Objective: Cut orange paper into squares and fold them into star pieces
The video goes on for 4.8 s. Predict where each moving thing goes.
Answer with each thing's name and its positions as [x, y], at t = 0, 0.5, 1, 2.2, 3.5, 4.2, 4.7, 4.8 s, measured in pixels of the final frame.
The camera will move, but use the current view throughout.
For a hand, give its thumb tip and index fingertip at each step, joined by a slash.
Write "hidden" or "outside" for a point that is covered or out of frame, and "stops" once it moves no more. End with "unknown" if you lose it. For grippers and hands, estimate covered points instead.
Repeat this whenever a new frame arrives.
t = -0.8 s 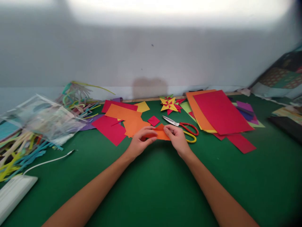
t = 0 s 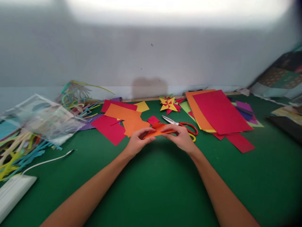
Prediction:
left hand: [155, 139]/[155, 131] [153, 133]/[154, 131] [151, 132]/[150, 122] [155, 132]/[154, 135] [153, 131]/[152, 133] [152, 132]/[151, 134] stops
right hand: [163, 134]/[161, 131] [162, 129]/[164, 125] [158, 131]/[162, 128] [160, 131]/[163, 130] [155, 134]/[155, 133] [159, 131]/[160, 132] stops

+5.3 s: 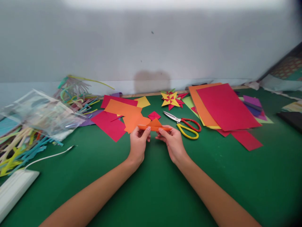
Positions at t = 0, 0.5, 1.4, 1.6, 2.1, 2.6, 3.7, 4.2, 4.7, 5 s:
folded orange paper piece: [154, 125] [154, 126] [154, 126] [155, 126] [156, 125] [156, 125] [158, 133] [158, 134] [157, 132] [158, 131]
left hand: [151, 127]/[149, 130] [150, 127]/[148, 130] [151, 127]/[148, 130] [151, 127]/[148, 130] [151, 126]/[149, 128] [152, 125]/[149, 127] [155, 130]/[153, 132] [156, 131]/[153, 133] [154, 124]/[151, 132] [156, 124]/[152, 131]
right hand: [159, 128]/[160, 127] [159, 128]/[160, 129] [160, 128]/[161, 128] [160, 128]/[161, 127] [161, 126]/[162, 126] [162, 127]/[162, 127] [155, 134]/[156, 137] [156, 136]/[157, 139] [156, 135]/[158, 138] [156, 133]/[159, 136]

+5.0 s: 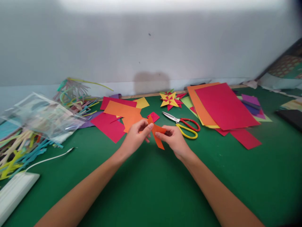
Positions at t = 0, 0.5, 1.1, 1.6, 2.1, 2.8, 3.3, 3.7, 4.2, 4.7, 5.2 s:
folded orange paper piece: [157, 131] [157, 131] [157, 130] [157, 128] [162, 125] [164, 124] [153, 135] [152, 134] [152, 116] [159, 132] [158, 137]
left hand: [154, 124]/[151, 132] [153, 127]/[148, 135] [153, 131]/[150, 138] [154, 131]/[151, 138] [157, 133]/[153, 140] [157, 133]/[149, 139] [153, 128]/[147, 133] [151, 126]/[147, 134] [147, 122]/[143, 123] [156, 130]/[154, 119] [159, 134]/[157, 135]
right hand: [155, 134]/[158, 137] [154, 134]/[157, 137] [155, 132]/[156, 135] [156, 131]/[158, 136] [159, 127]/[162, 133] [162, 126]/[162, 128] [152, 136]/[153, 139] [152, 136]/[155, 141] [162, 124]/[163, 123] [156, 131]/[155, 132] [158, 129]/[159, 135]

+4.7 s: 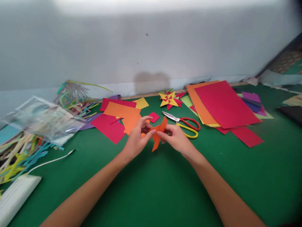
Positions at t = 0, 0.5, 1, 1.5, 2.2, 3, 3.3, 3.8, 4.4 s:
folded orange paper piece: [159, 132] [158, 137] [155, 148] [154, 145] [134, 124] [146, 136] [148, 132] [150, 136] [154, 137]
left hand: [155, 130]/[153, 119] [158, 134]/[157, 135] [155, 131]/[154, 133] [156, 130]/[151, 137] [132, 112]/[129, 119] [153, 126]/[149, 133] [147, 120]/[151, 119] [151, 126]/[151, 125] [153, 130]/[154, 129]
right hand: [155, 131]/[155, 132] [157, 129]/[158, 135] [152, 135]/[153, 139] [152, 135]/[154, 142] [154, 137]/[155, 144] [151, 138]/[151, 141] [152, 134]/[152, 137] [152, 133]/[151, 131] [154, 131]/[153, 132]

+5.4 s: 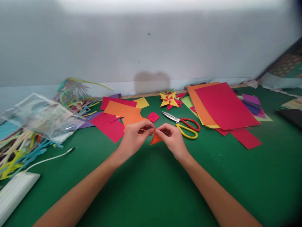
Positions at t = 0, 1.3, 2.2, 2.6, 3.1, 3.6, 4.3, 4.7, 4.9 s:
left hand: [154, 130]/[154, 130] [154, 129]/[152, 132] [152, 129]/[151, 133] [152, 130]/[152, 134] [152, 130]/[151, 134] [152, 130]/[151, 134] [160, 137]/[158, 140] [160, 138]/[159, 136] [159, 138]/[157, 132]

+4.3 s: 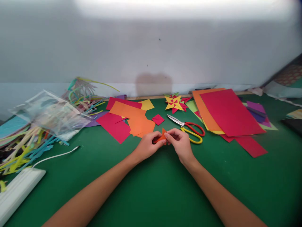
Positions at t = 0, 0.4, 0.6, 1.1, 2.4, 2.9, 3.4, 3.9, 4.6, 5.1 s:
left hand: [166, 140]/[164, 143] [166, 141]/[165, 139] [165, 141]/[163, 135] [166, 141]/[163, 134] [158, 132]/[159, 128] [159, 129]/[157, 132] [166, 136]/[166, 143] [162, 132]/[159, 143] [163, 133]/[160, 145] [168, 137]/[165, 145]
right hand: [164, 133]/[166, 136] [166, 132]/[167, 135] [166, 132]/[167, 135] [166, 132]/[167, 135] [168, 130]/[169, 132] [171, 129]/[172, 130] [168, 131]/[169, 132] stops

